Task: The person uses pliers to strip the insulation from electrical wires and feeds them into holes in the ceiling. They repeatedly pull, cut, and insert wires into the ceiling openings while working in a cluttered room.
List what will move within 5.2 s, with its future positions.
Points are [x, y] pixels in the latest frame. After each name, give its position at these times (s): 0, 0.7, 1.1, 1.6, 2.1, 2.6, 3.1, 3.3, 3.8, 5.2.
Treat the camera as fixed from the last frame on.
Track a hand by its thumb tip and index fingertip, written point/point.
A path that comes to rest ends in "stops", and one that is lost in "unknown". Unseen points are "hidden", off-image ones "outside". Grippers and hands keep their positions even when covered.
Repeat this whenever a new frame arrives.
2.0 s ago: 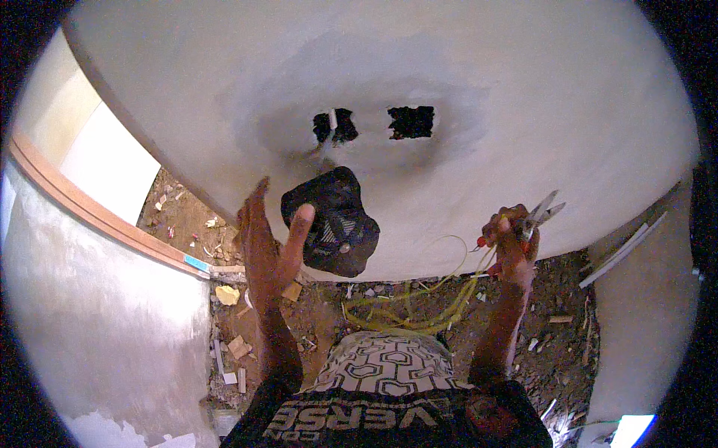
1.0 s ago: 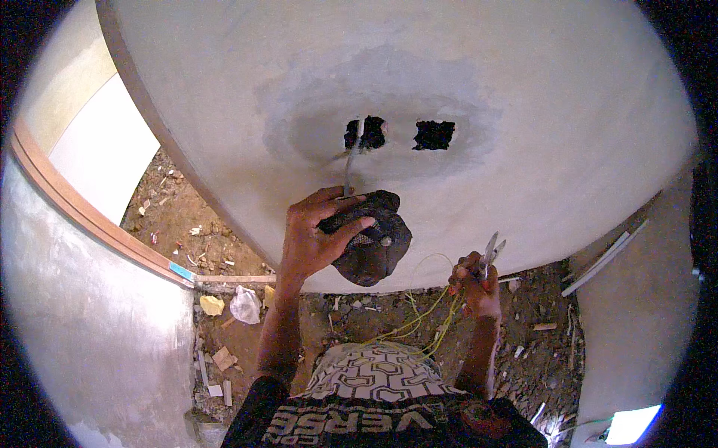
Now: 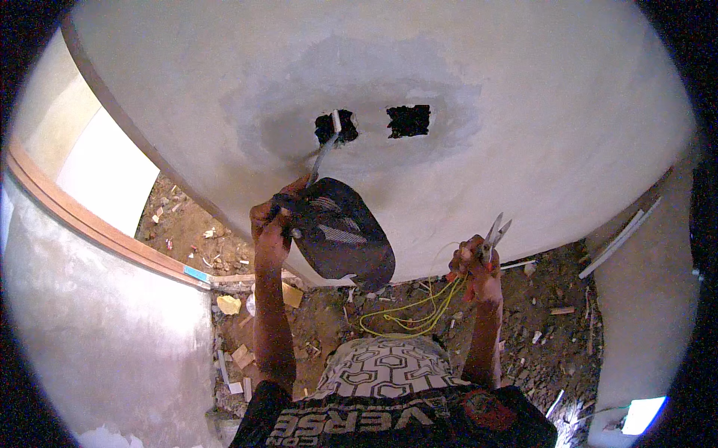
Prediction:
red-handled snips: [487, 250] [496, 241] [490, 239] [479, 228] [428, 217] [392, 215] [364, 187] [370, 185] [370, 200] [361, 213]
black mesh cap: [340, 234] [327, 234] [324, 228] [324, 228] [324, 228] [324, 228] [305, 209] [311, 212] [312, 236] [327, 255]
long loose yellow wire: [421, 314] [427, 295] [421, 300] [436, 275] [389, 272] [317, 279] [251, 199] [271, 183] [283, 185] [282, 205]
left hand: [293, 209]/[299, 190] [296, 224]/[304, 196] [294, 189]/[279, 176] [447, 282]/[433, 245] [408, 281]/[394, 255] [326, 303]/[324, 304] [269, 199]/[261, 200] [293, 177]/[284, 170] [300, 189]/[301, 189] [309, 214]/[305, 200]
right hand: [463, 249]/[468, 256] [475, 243]/[479, 248] [474, 243]/[468, 246] [448, 230]/[452, 235] [394, 233]/[400, 236] [357, 216]/[358, 216] [332, 188]/[344, 181] [337, 191]/[342, 193] [333, 207]/[336, 201] [325, 213]/[325, 208]

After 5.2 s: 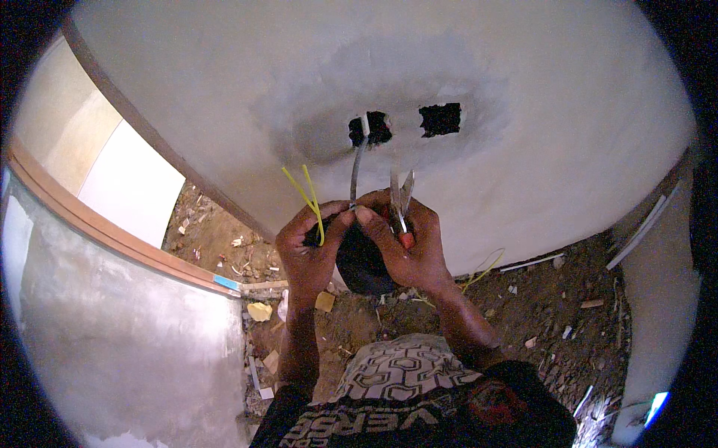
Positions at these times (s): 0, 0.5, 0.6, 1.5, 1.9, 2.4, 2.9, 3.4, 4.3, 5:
red-handled snips: [401, 213] [411, 223] [419, 225] [406, 227] [410, 223] [404, 229] [408, 227] [405, 227] [425, 233] [487, 209]
black mesh cap: [362, 258] [377, 264] [383, 264] [378, 264] [374, 260] [371, 263] [373, 257] [383, 256] [382, 247] [363, 227]
long loose yellow wire: [315, 209] [350, 223] [359, 224] [349, 228] [324, 213] [323, 217] [314, 212] [329, 213] [314, 216] [264, 202]
grey cable with colored cores: [356, 172] [359, 166] [361, 169] [358, 173] [358, 178] [356, 180] [358, 177] [359, 176] [360, 176] [373, 172]
left hand: [345, 216]/[340, 202] [367, 222]/[368, 210] [376, 224]/[378, 213] [361, 224]/[356, 214] [350, 216]/[347, 210] [348, 215]/[345, 214] [343, 209]/[346, 213] [353, 213]/[356, 215] [340, 206]/[349, 211] [286, 189]/[291, 190]
right hand: [363, 215]/[362, 209] [380, 226]/[377, 219] [388, 227]/[384, 219] [379, 229]/[377, 222] [377, 227]/[372, 222] [373, 223]/[367, 219] [371, 222]/[368, 217] [364, 222]/[376, 220] [389, 224]/[391, 221] [467, 194]/[460, 193]

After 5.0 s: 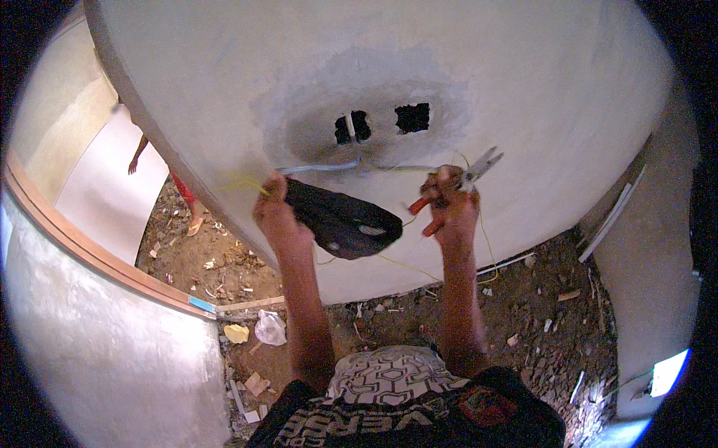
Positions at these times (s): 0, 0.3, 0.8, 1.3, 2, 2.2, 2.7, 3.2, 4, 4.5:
red-handled snips: [464, 183] [482, 163] [458, 185] [461, 155] [437, 169] [431, 166] [462, 134] [535, 167] [390, 153] [389, 145]
black mesh cap: [346, 222] [331, 216] [379, 243] [381, 228] [368, 228] [371, 230] [361, 220] [346, 227] [366, 255] [354, 242]
long loose yellow wire: [258, 187] [241, 182] [333, 198] [349, 177] [370, 152] [362, 157] [293, 170] [287, 171] [355, 192] [327, 191]
grey cable with colored cores: [357, 164] [356, 145] [353, 140] [353, 138] [358, 138] [355, 139] [355, 141] [348, 140] [354, 144] [355, 143]
left hand: [280, 173]/[283, 176] [260, 167]/[264, 169] [358, 188]/[362, 191] [376, 177]/[372, 179] [403, 152]/[403, 156] [387, 157]/[386, 166] [309, 157]/[317, 164] [307, 161]/[313, 168] [371, 192]/[371, 174] [339, 172]/[338, 164]
right hand: [446, 170]/[439, 172] [466, 149]/[457, 152] [433, 186]/[428, 192] [438, 152]/[434, 155] [416, 168]/[407, 174] [413, 171]/[403, 175] [445, 128]/[433, 138] [515, 161]/[509, 162] [371, 151]/[376, 176] [369, 162]/[369, 157]

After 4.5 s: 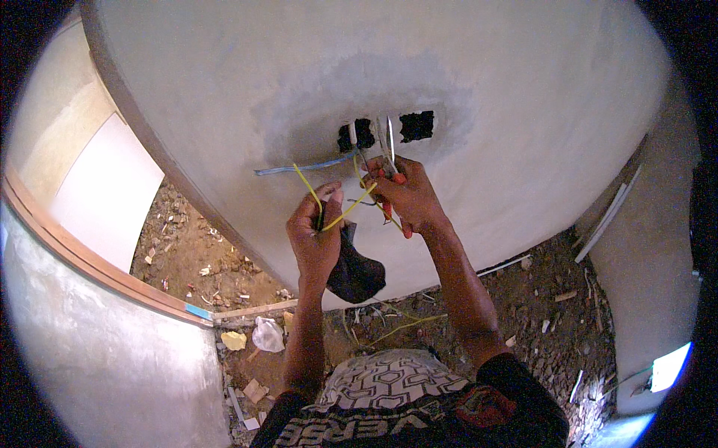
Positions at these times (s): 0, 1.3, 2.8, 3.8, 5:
red-handled snips: [392, 162] [352, 128] [503, 168] [361, 200] [393, 225]
black mesh cap: [356, 270] [343, 249] [338, 248] [316, 293] [300, 287]
long loose yellow wire: [324, 215] [295, 185] [287, 198] [283, 240] [244, 218]
grey cable with colored cores: [355, 160] [327, 165] [349, 159] [320, 182] [318, 182]
left hand: [337, 194]/[336, 185] [307, 173]/[318, 180] [311, 182]/[310, 171] [310, 229]/[298, 204] [270, 195]/[275, 204]
right hand: [370, 183]/[370, 175] [327, 145]/[339, 136] [492, 161]/[495, 157] [336, 207]/[334, 200] [370, 218]/[366, 219]

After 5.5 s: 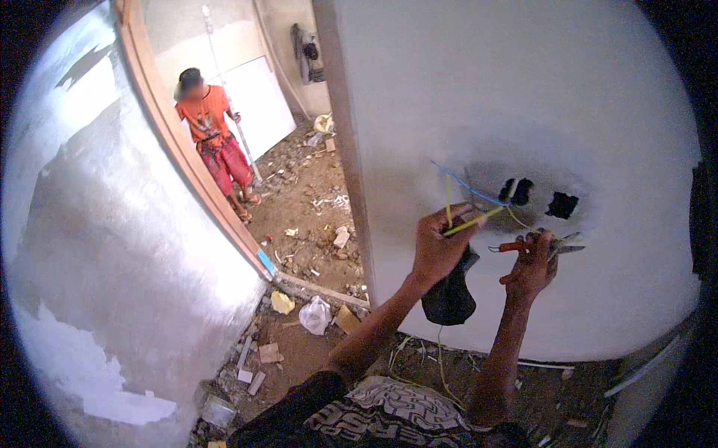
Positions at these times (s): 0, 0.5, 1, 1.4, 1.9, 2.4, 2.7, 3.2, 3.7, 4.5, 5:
red-handled snips: [549, 249] [550, 234] [568, 244] [578, 224] [578, 226] [574, 227] [570, 234] [561, 232] [541, 221] [539, 247] [555, 251]
black mesh cap: [451, 292] [465, 310] [475, 294] [479, 290] [483, 287] [456, 272] [451, 268] [476, 284] [476, 287] [493, 297] [513, 304]
long loose yellow wire: [452, 224] [499, 245] [493, 229] [492, 233] [506, 240] [514, 238] [516, 243] [506, 225] [493, 230] [490, 244] [503, 255]
grey cable with colored cores: [503, 207] [499, 205] [488, 207] [497, 205] [504, 208] [505, 211] [502, 213] [498, 197] [502, 208] [492, 210] [502, 219]
left hand: [479, 219]/[475, 209] [505, 243]/[509, 219] [507, 228]/[502, 225] [502, 222]/[496, 225] [509, 235]/[501, 226] [511, 245]/[508, 223] [503, 250]/[511, 220] [501, 232]/[507, 211] [495, 235]/[496, 221] [503, 229]/[498, 226] [512, 228]/[504, 243]
right hand: [543, 235]/[535, 232] [525, 236]/[526, 227] [553, 233]/[549, 231] [562, 221]/[564, 212] [561, 224]/[567, 212] [554, 225]/[563, 213] [551, 233]/[562, 214] [552, 221]/[555, 206] [537, 221]/[545, 208] [536, 235]/[547, 226] [550, 251]/[562, 227]

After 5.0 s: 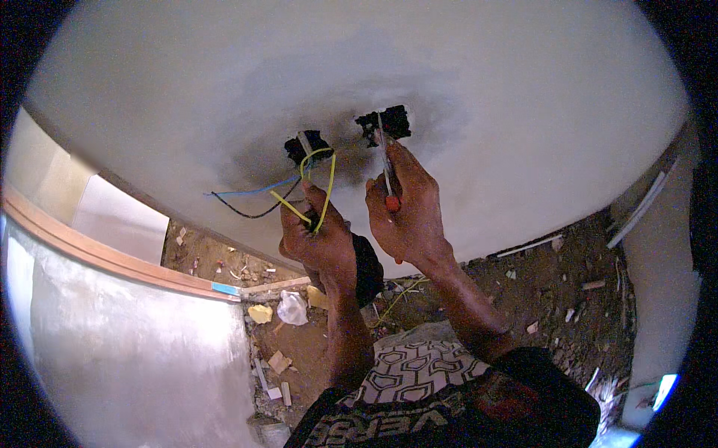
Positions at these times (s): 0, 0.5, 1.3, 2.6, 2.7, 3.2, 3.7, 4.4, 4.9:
red-handled snips: [388, 177] [395, 158] [409, 174] [398, 162] [399, 163] [381, 175] [389, 175] [399, 158] [408, 169]
black mesh cap: [363, 270] [381, 239] [375, 240] [376, 249] [382, 250] [376, 265] [368, 260] [369, 250] [379, 253]
long loose yellow wire: [316, 222] [321, 192] [311, 189] [335, 176] [334, 176] [309, 182] [306, 179] [333, 175] [374, 169]
grey cable with colored cores: [288, 184] [295, 165] [287, 172] [299, 173] [299, 174] [279, 183] [275, 182] [292, 180] [324, 177]
left hand: [307, 186]/[313, 206] [316, 160]/[320, 182] [315, 168]/[310, 171] [340, 161]/[329, 147] [339, 159]/[329, 145] [319, 159]/[312, 148] [317, 161]/[310, 149] [342, 155]/[339, 150] [377, 169]/[354, 142]
right hand: [381, 182]/[383, 141] [391, 166]/[387, 116] [402, 178]/[395, 139] [390, 171]/[383, 134] [391, 173]/[386, 134] [381, 189]/[380, 143] [386, 193]/[398, 138] [386, 171]/[380, 150] [389, 193]/[385, 163]

